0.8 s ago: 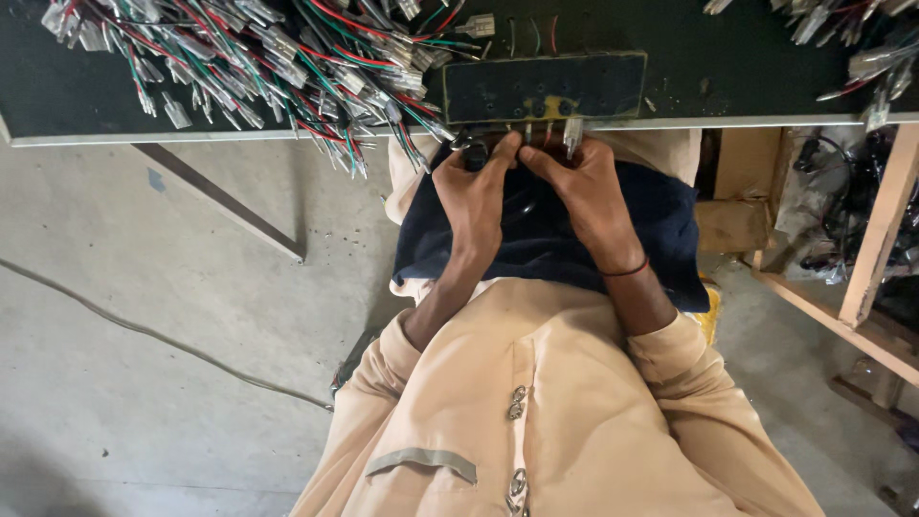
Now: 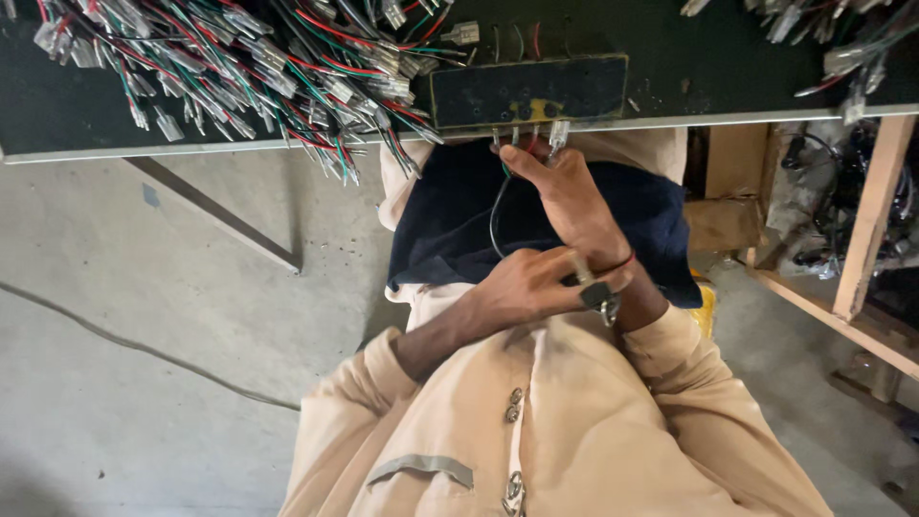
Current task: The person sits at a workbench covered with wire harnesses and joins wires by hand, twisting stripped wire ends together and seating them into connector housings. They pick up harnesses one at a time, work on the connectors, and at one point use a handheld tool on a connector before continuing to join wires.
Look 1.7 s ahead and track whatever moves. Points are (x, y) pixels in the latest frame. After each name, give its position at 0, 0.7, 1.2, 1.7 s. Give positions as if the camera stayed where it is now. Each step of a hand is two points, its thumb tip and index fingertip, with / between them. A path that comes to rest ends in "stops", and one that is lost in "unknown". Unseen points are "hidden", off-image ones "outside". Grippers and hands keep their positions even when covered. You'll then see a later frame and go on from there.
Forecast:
left hand: (581, 300)/(624, 276) (614, 279)/(616, 278) (610, 245)/(602, 254) (605, 230)/(591, 244)
right hand: (512, 153)/(503, 150) (641, 331)/(660, 293) (629, 289)/(646, 259) (625, 269)/(634, 249)

